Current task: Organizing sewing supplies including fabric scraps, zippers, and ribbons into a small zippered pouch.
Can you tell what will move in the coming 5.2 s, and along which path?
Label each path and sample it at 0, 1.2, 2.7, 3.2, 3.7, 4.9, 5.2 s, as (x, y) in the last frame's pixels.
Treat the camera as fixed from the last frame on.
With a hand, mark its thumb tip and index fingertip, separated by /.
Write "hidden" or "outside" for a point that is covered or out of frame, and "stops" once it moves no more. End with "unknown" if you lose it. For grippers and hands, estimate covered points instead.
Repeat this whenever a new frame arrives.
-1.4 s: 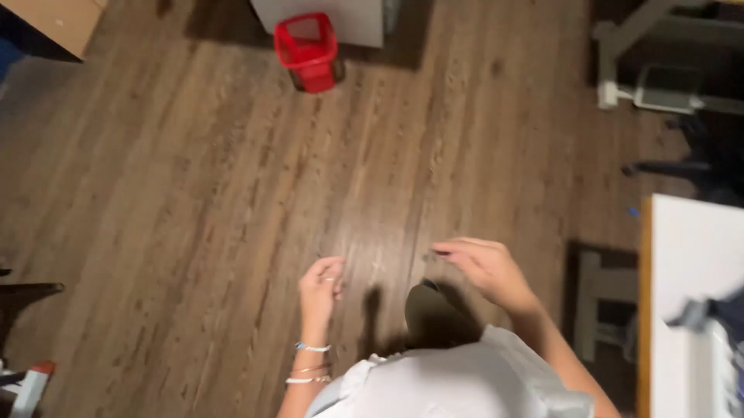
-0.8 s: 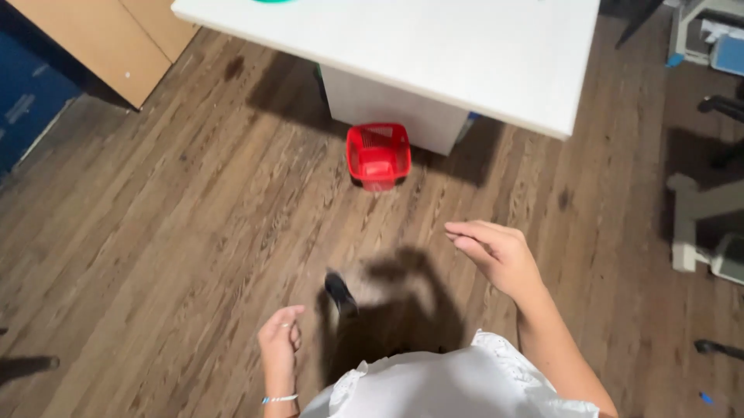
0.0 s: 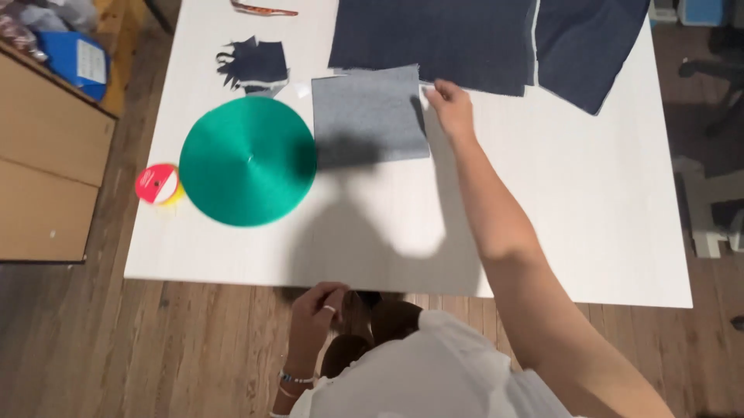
grey and navy denim piece: (370, 116) (395, 206) (420, 191) (427, 181) (425, 194) (421, 203) (421, 201)
left hand: (338, 294)/(349, 293) (392, 210)/(394, 213) (382, 124)/(366, 91) (389, 198)/(409, 190) (370, 231)/(389, 229) (380, 252)/(384, 256) (376, 253)/(383, 256)
right hand: (427, 90)/(431, 87) (435, 195)/(451, 190) (427, 286)/(415, 273) (424, 237)/(421, 227) (438, 250)/(436, 248) (424, 282)/(426, 264) (425, 281)/(435, 262)

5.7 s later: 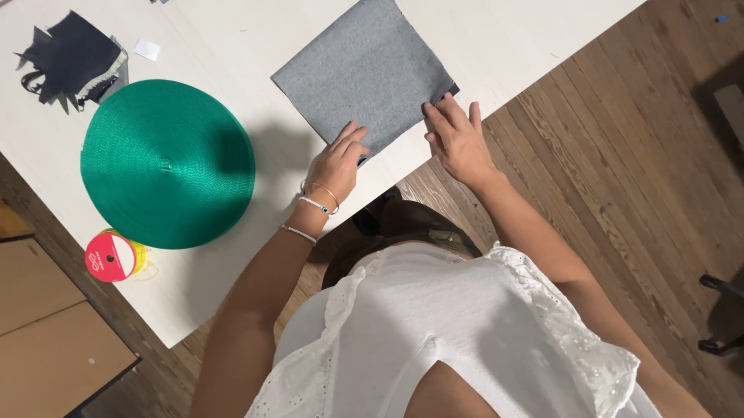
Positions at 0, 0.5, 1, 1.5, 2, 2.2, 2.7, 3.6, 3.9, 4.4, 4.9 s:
grey and navy denim piece: (365, 77) (365, 76) (363, 86) (359, 87) (371, 82) (374, 85) (376, 86) (366, 80) (345, 68) (342, 38) (339, 47)
left hand: (356, 152)/(363, 152) (361, 166)/(363, 159) (346, 172)/(349, 177) (274, 111)/(270, 87) (288, 74)/(290, 67) (290, 87)/(296, 80) (307, 107)/(307, 85) (337, 104)/(317, 64) (329, 75)/(299, 38) (312, 49)/(278, 5) (319, 53)/(276, 8)
right hand: (427, 134)/(426, 105) (412, 117)/(428, 113) (354, 164)/(352, 106) (360, 160)/(351, 99) (364, 160)/(361, 150) (369, 174)/(373, 159) (323, 141)/(333, 130) (325, 89)/(317, 59) (331, 49)/(325, 3) (291, 29)/outside outside

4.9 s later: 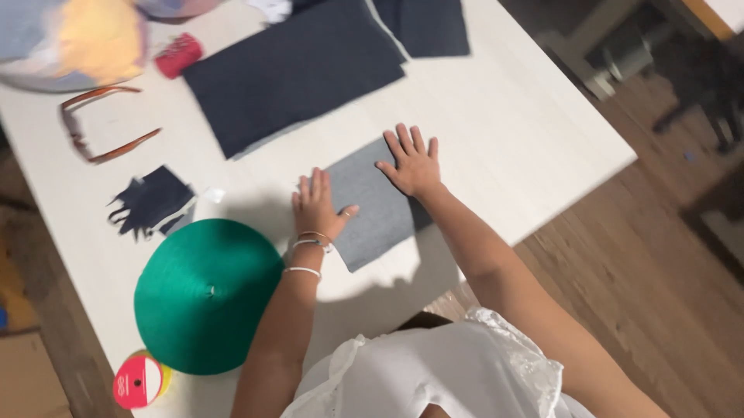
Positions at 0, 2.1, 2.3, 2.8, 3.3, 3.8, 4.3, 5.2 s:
left hand: (356, 209)/(324, 175) outside outside outside outside outside outside outside
right hand: (376, 164)/(386, 133) outside outside outside unknown

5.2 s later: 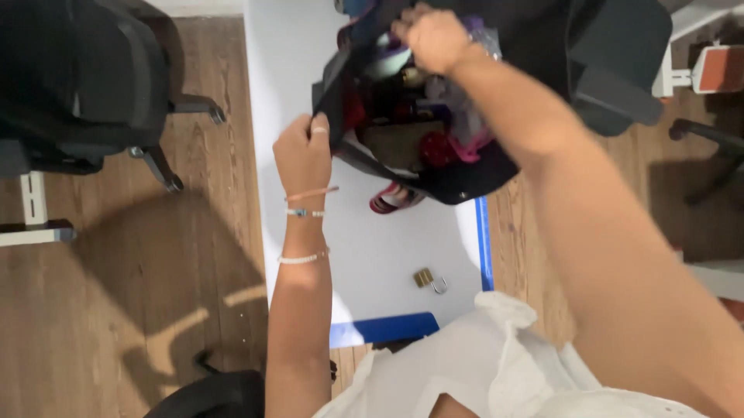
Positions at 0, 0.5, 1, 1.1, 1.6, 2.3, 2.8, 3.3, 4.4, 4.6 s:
black tote bag with striped handles: (416, 104) (437, 178) (399, 0) (399, 0) (399, 0) hidden hidden hidden hidden hidden
purple zippered pouch: (424, 46) (441, 236) outside outside outside outside outside outside outside outside
mint green zipper: (389, 60) (405, 245) outside outside outside outside outside outside outside outside
left hand: (318, 121)/(310, 149) (376, 183)/(379, 178) outside outside outside outside outside outside outside outside

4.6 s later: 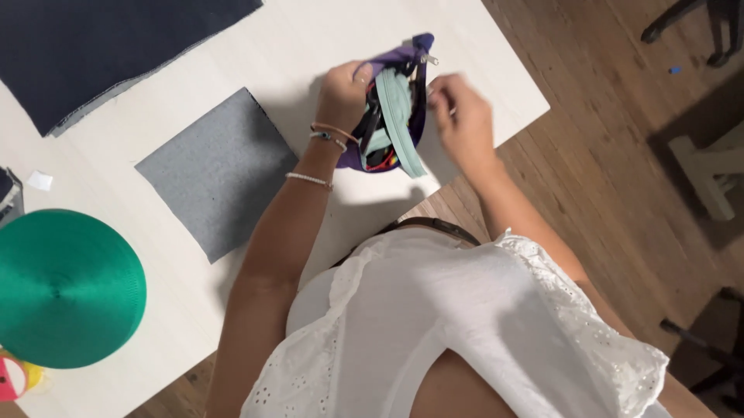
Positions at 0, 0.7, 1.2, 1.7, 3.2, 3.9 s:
purple zippered pouch: (389, 107) (383, 102) (371, 108) (341, 111) (307, 104) (318, 105)
mint green zipper: (395, 122) (410, 139) (402, 146) (393, 77) (432, 56) (432, 56)
bundle of black and red zippers: hidden (403, 139) (405, 153) (410, 79) (420, 68) (420, 68)
rainbow ribbon: hidden hidden hidden hidden (381, 125) (366, 121)
small metal scissors: hidden (391, 123) (399, 118) (408, 114) (421, 62) (421, 62)
left hand: (367, 65)/(370, 85) (356, 54)/(374, 66) (343, 32)/(350, 41) (302, 45)/(302, 48) (257, 41)/(300, 47) (261, 16)/(294, 33)
right hand: (436, 93)/(433, 87) (377, 76)/(407, 64) (368, 42)/(387, 35) (401, 62)/(413, 57) (306, 119)/(319, 112) (388, 109)/(391, 101)

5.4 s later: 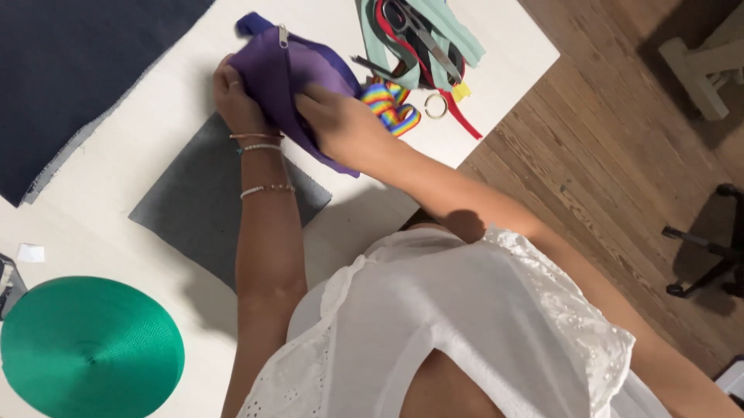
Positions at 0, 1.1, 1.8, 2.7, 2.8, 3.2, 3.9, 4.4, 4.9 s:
purple zippered pouch: (296, 99) (291, 94) (304, 104) (331, 93) stops
mint green zipper: (436, 33) (339, 32) (332, 35) (338, 22) (338, 22) (338, 22) (338, 22) (338, 22) hidden
bundle of black and red zippers: (418, 44) (429, 53) (417, 35) (386, 60) (386, 60) (363, 47) (343, 51) (206, 107) (280, 37)
small metal scissors: (421, 37) hidden (419, 29) (432, 59) (431, 61) (417, 46) (451, 98) (461, 19) (448, 16)
left hand: (232, 71)/(234, 63) (322, 128)/(324, 120) (325, 133)/(309, 95) (349, 112)/(348, 79) (391, 85)/(376, 51) (361, 65)/(337, 14) (332, 52)/(302, 8) (264, 35)/(273, 21) (277, 45)/(278, 45)
right hand: (322, 121)/(303, 112) (448, 1)/(455, 5) (436, 70)/(436, 22) (472, 73)/(454, 71) (460, 63)/(451, 63) (436, 70)/(432, 54) (502, 106)/(488, 104) (496, 55)/(485, 63) (412, 107)/(391, 98)

